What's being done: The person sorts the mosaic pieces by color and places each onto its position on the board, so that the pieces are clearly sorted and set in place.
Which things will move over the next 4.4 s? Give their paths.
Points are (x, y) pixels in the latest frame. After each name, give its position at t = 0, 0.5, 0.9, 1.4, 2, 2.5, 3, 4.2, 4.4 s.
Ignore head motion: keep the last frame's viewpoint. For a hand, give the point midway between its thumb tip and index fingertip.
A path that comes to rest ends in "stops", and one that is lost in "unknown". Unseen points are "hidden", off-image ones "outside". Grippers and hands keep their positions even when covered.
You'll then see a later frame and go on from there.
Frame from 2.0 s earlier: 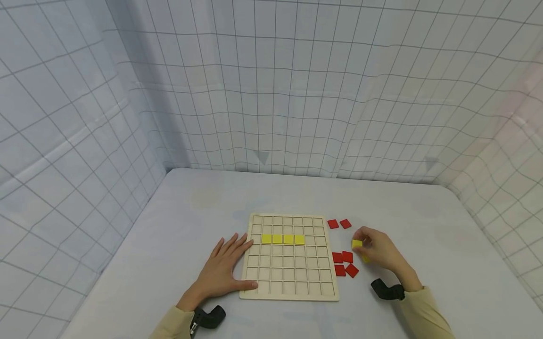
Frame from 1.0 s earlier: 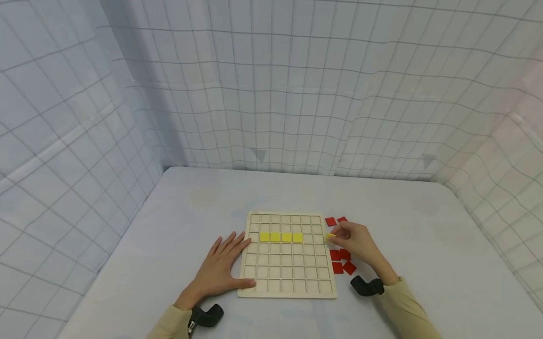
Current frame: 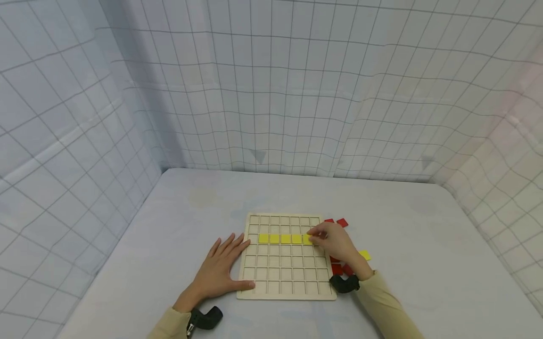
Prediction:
yellow square mosaic tile: (365, 255) (365, 255) (365, 255) (365, 255) (364, 256) (364, 255) (361, 251) (319, 238) (318, 237)
right hand: (299, 238) (299, 239) (319, 243) (361, 255) (356, 258) (354, 256) (353, 249) (312, 236) (310, 236)

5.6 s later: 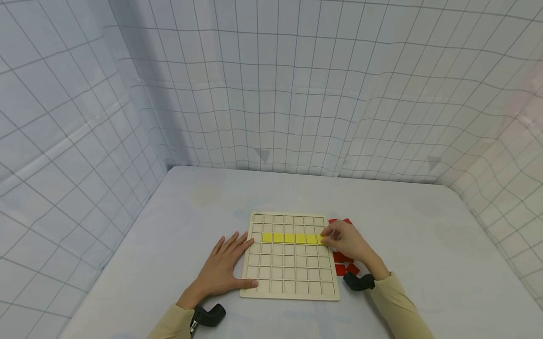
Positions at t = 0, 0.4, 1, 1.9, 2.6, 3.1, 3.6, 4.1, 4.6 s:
red square mosaic tile: (339, 257) (339, 257) (339, 257) (338, 254) (340, 253) (340, 250) (332, 244) (301, 244) (279, 247)
right hand: (314, 239) (325, 245) (327, 254) (328, 255) (330, 255) (331, 249) (323, 244) (294, 243) (273, 246)

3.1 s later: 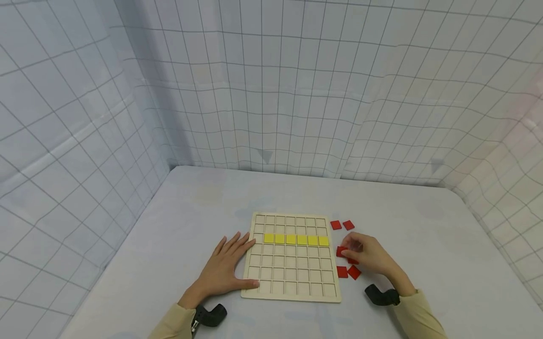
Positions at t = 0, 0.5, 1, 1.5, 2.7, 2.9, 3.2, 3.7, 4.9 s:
red square mosaic tile: (342, 251) (334, 245) (303, 245) (281, 248) (268, 248) stops
right hand: (333, 251) (325, 245) (296, 244) (275, 247) (261, 246) (262, 246) (262, 246) (264, 253) (335, 274)

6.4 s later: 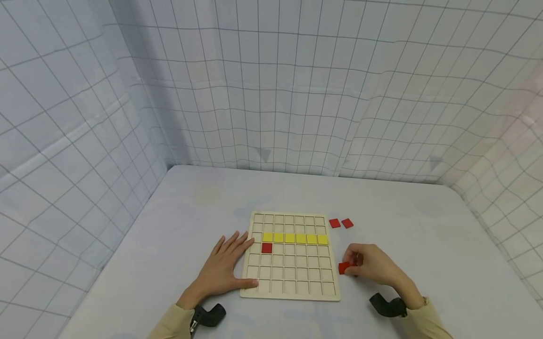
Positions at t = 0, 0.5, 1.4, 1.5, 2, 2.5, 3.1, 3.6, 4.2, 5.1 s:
red square mosaic tile: (344, 267) (341, 256) (295, 252) (291, 252) (281, 248) stops
right hand: (336, 267) (332, 257) (288, 252) (285, 252) (274, 248) (271, 247) (271, 246) (273, 251) (318, 250) (346, 260)

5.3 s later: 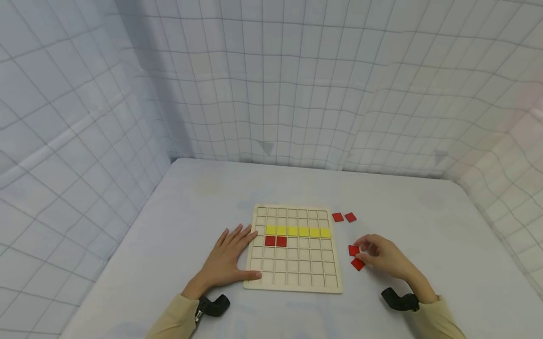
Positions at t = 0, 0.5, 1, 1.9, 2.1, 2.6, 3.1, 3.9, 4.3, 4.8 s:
red square mosaic tile: (354, 250) (354, 247) (355, 248) (314, 238) (306, 237) (293, 239) stops
right hand: (347, 253) (345, 249) (345, 249) (306, 237) (299, 236) (285, 237) (284, 238) (285, 243) (296, 243) (323, 246)

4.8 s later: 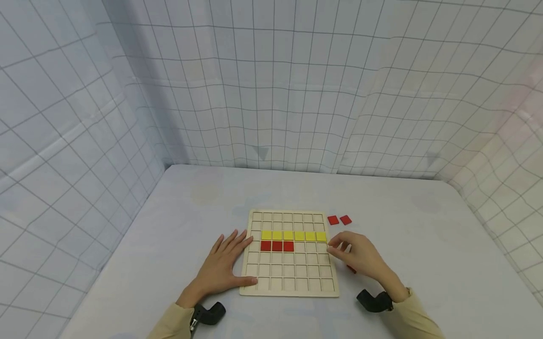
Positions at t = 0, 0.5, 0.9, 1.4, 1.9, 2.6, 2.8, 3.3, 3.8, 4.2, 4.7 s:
red square mosaic tile: (351, 269) (351, 269) (351, 269) (353, 263) (354, 262) (351, 257) (348, 255) (341, 248) (323, 247) (311, 246) (300, 246)
right hand: (319, 249) (332, 259) (338, 262) (342, 264) (342, 264) (339, 260) (336, 257) (330, 250) (316, 249) (305, 247) (294, 248)

